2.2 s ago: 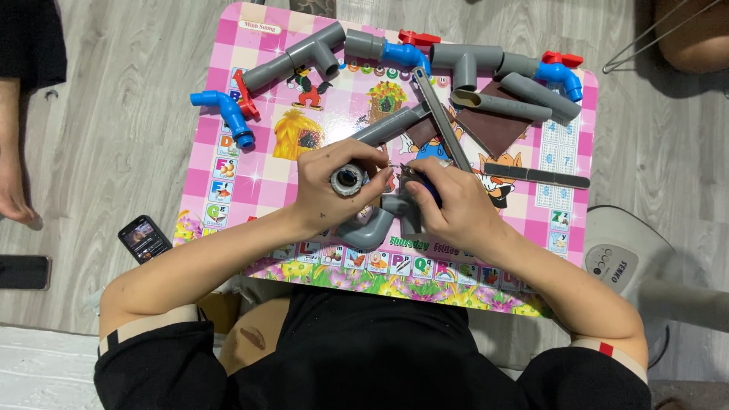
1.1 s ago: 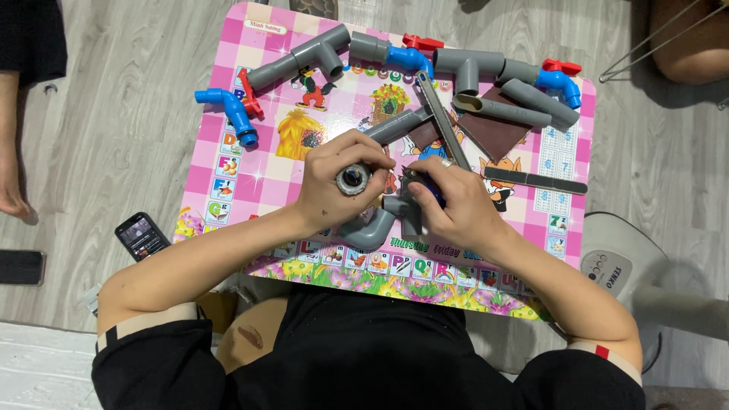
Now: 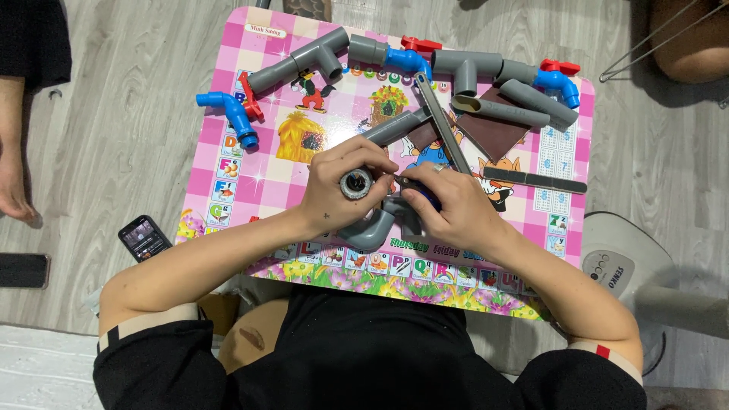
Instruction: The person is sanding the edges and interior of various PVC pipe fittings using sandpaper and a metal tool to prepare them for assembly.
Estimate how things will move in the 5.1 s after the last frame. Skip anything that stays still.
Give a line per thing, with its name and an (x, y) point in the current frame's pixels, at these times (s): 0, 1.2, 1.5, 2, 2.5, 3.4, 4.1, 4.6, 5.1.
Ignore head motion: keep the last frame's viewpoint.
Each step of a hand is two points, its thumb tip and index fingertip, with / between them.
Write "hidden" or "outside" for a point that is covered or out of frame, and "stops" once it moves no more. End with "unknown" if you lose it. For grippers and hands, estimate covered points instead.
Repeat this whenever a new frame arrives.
left hand: (389, 174)/(394, 172) (391, 170)/(395, 158) (392, 176)/(389, 169) (394, 177)/(385, 170) (390, 172)/(383, 163) (387, 172)/(378, 159) (386, 174)/(379, 163) stops

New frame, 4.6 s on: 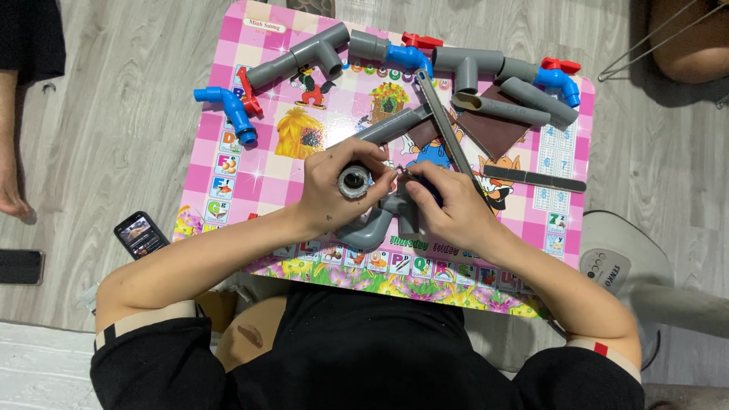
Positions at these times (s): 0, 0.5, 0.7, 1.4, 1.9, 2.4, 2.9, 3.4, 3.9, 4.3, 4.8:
short grey PVC pipe fitting: (354, 181) (352, 183) (351, 181) (344, 171) (359, 159) (374, 147) (388, 136) (388, 153) (389, 169) (392, 171) (385, 189)
blue-handled metal cutters: (418, 181) (414, 184) (417, 185) (429, 184) (454, 177) (487, 163) (463, 162) (451, 174) (434, 179) (433, 184) (421, 195)
left hand: (389, 171)/(383, 161) (390, 171)/(384, 161) (390, 172)/(384, 159) (382, 161)/(373, 153) (385, 202)/(382, 201) (424, 156)/(455, 155) (386, 151)/(388, 113) (392, 162)/(394, 131) (398, 174)/(396, 151) (399, 175)/(400, 150) (390, 178)/(385, 172)
right hand: (409, 183)/(400, 181) (406, 184)/(397, 188) (408, 182)/(398, 194) (416, 189)/(410, 169) (452, 184)/(427, 153) (485, 175)/(465, 140) (467, 175)/(453, 129) (435, 175)/(435, 139) (420, 179)/(416, 149) (417, 179)/(419, 147) (405, 196)/(404, 165)

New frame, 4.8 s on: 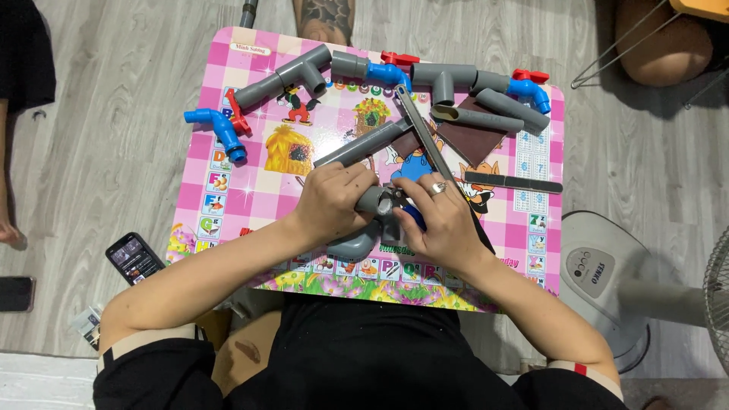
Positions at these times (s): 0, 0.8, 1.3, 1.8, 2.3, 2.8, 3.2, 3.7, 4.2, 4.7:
short grey PVC pipe fitting: (375, 202) (370, 208) (368, 211) (366, 212) (365, 214) (371, 203) (367, 193) (371, 198) (375, 206) (373, 200)
left hand: (380, 191)/(375, 186) (369, 210)/(386, 206) (369, 217)/(380, 217) (367, 222)/(376, 223) (365, 224)/(371, 230) (386, 214)/(388, 203) (387, 196)/(378, 187) (394, 202)/(374, 188) (387, 196)/(381, 192) (378, 189)/(377, 187)
right hand: (394, 208)/(392, 179) (395, 217)/(388, 182) (399, 218)/(389, 181) (395, 221)/(386, 183) (396, 222)/(385, 186) (402, 216)/(394, 178) (406, 203)/(401, 166) (398, 208)/(393, 175) stops

